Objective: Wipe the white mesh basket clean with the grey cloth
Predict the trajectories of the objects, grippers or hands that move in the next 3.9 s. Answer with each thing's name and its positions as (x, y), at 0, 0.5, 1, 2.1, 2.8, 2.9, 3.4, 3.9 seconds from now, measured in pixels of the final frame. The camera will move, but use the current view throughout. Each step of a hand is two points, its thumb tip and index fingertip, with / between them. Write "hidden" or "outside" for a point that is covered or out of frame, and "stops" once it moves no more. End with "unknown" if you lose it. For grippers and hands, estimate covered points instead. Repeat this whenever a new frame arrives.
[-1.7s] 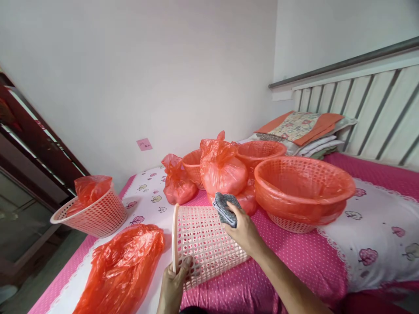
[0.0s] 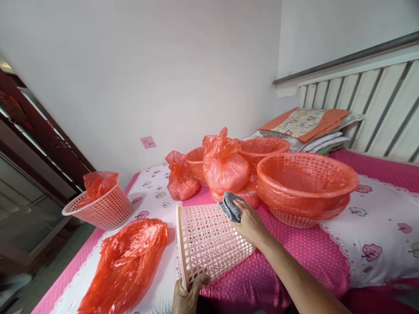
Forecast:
grey cloth: (230, 207) (223, 210) (222, 218) (216, 244) (211, 227) (209, 227) (213, 229) (211, 231)
left hand: (205, 273)/(206, 270) (211, 283)/(212, 285) (202, 276)/(201, 279) (210, 240)/(206, 231) (197, 220)/(196, 208) (190, 224)/(195, 211) (197, 232)/(196, 224) (195, 226)/(195, 218)
right hand: (232, 217)/(229, 200) (225, 220)/(215, 210) (241, 196)/(218, 204) (220, 238)/(215, 233) (228, 211)/(219, 205) (231, 208)/(222, 201) (234, 207)/(230, 200) (234, 216)/(229, 213)

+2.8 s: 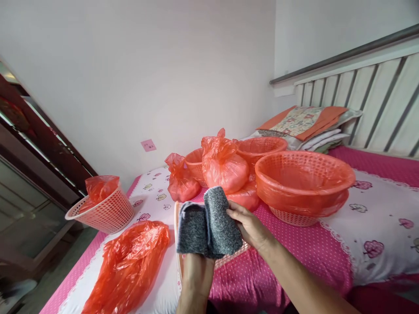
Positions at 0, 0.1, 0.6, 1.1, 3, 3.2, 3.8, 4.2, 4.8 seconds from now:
grey cloth: (209, 227) (207, 226) (212, 229) (210, 231) (230, 224) (227, 223) (227, 224) (227, 237) (202, 224)
left hand: (195, 220)/(195, 209) (189, 224)/(193, 211) (196, 232)/(195, 224) (194, 226)/(194, 218) (222, 222)/(218, 213) (225, 231)/(222, 215) (221, 231)/(216, 221) (224, 233)/(219, 225) (205, 223)/(188, 210)
right hand: (225, 210)/(217, 205) (229, 207)/(220, 201) (232, 206)/(229, 199) (233, 216)/(228, 212) (230, 198)/(234, 217) (223, 213)/(225, 209) (236, 212)/(239, 205) (229, 210)/(228, 201) (222, 221)/(213, 208)

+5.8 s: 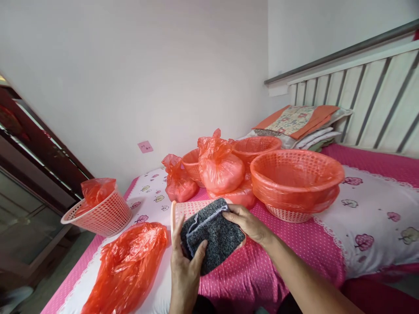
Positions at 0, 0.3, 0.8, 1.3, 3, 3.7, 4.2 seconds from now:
grey cloth: (212, 235) (211, 236) (217, 236) (239, 190) (195, 237) (212, 218) (227, 210)
white mesh basket: (202, 233) (202, 233) (202, 233) (206, 237) (211, 245) (204, 240) (205, 241)
left hand: (203, 237)/(184, 219) (205, 245)/(201, 248) (188, 241)/(173, 229) (197, 240)/(194, 241) (214, 281)/(210, 280) (202, 251)/(196, 250) (201, 269)/(201, 268)
right hand: (221, 213)/(214, 215) (220, 214)/(214, 216) (220, 227)/(211, 220) (238, 195)/(237, 182) (190, 270)/(179, 242) (217, 234)/(200, 217) (224, 222)/(221, 203)

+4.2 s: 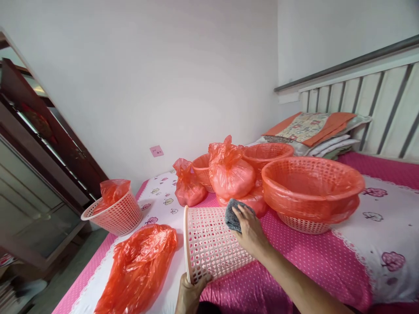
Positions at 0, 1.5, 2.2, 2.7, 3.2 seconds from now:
grey cloth: (238, 215) (240, 216) (224, 227) (202, 258) (233, 219)
white mesh basket: (219, 242) (219, 247) (219, 249) stops
left hand: (212, 273)/(212, 272) (209, 292)/(206, 279) (211, 273)/(208, 266) (212, 281)/(211, 278) (213, 282)/(212, 282)
right hand: (235, 227)/(231, 208) (233, 228)/(233, 211) (216, 248)/(209, 222) (197, 291)/(185, 258) (231, 234)/(224, 213)

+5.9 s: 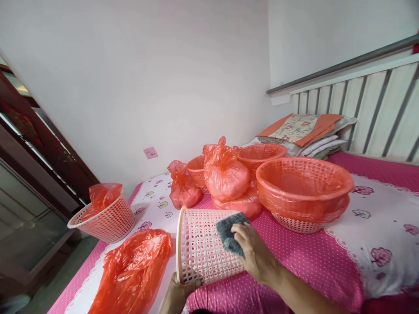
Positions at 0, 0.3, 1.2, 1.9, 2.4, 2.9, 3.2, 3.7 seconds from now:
grey cloth: (233, 233) (239, 223) (237, 224) (232, 228) (218, 232) (200, 258) (200, 263) (237, 223)
white mesh basket: (211, 246) (213, 253) (212, 257) (214, 260) (219, 257) (221, 255) (220, 251) (215, 249)
left hand: (205, 279)/(203, 277) (204, 291)/(205, 287) (196, 271)/(195, 278) (202, 288)/(200, 292) (209, 290)/(208, 293) (208, 292)/(204, 285) (206, 278)/(203, 274) (203, 264)/(201, 265)
right hand: (237, 250)/(229, 238) (241, 236)/(235, 219) (243, 237)/(235, 217) (232, 243)/(224, 221) (220, 251)/(206, 225) (195, 297)/(182, 259) (200, 308)/(187, 268) (237, 240)/(231, 218)

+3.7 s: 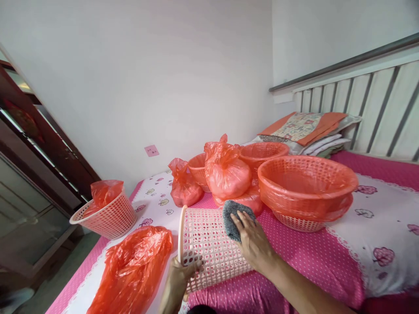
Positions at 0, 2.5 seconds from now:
grey cloth: (237, 220) (199, 269)
white mesh basket: (215, 246) (220, 253)
left hand: (203, 260)/(201, 261) (198, 276)/(195, 273)
right hand: (238, 237)/(231, 215) outside/(179, 275)

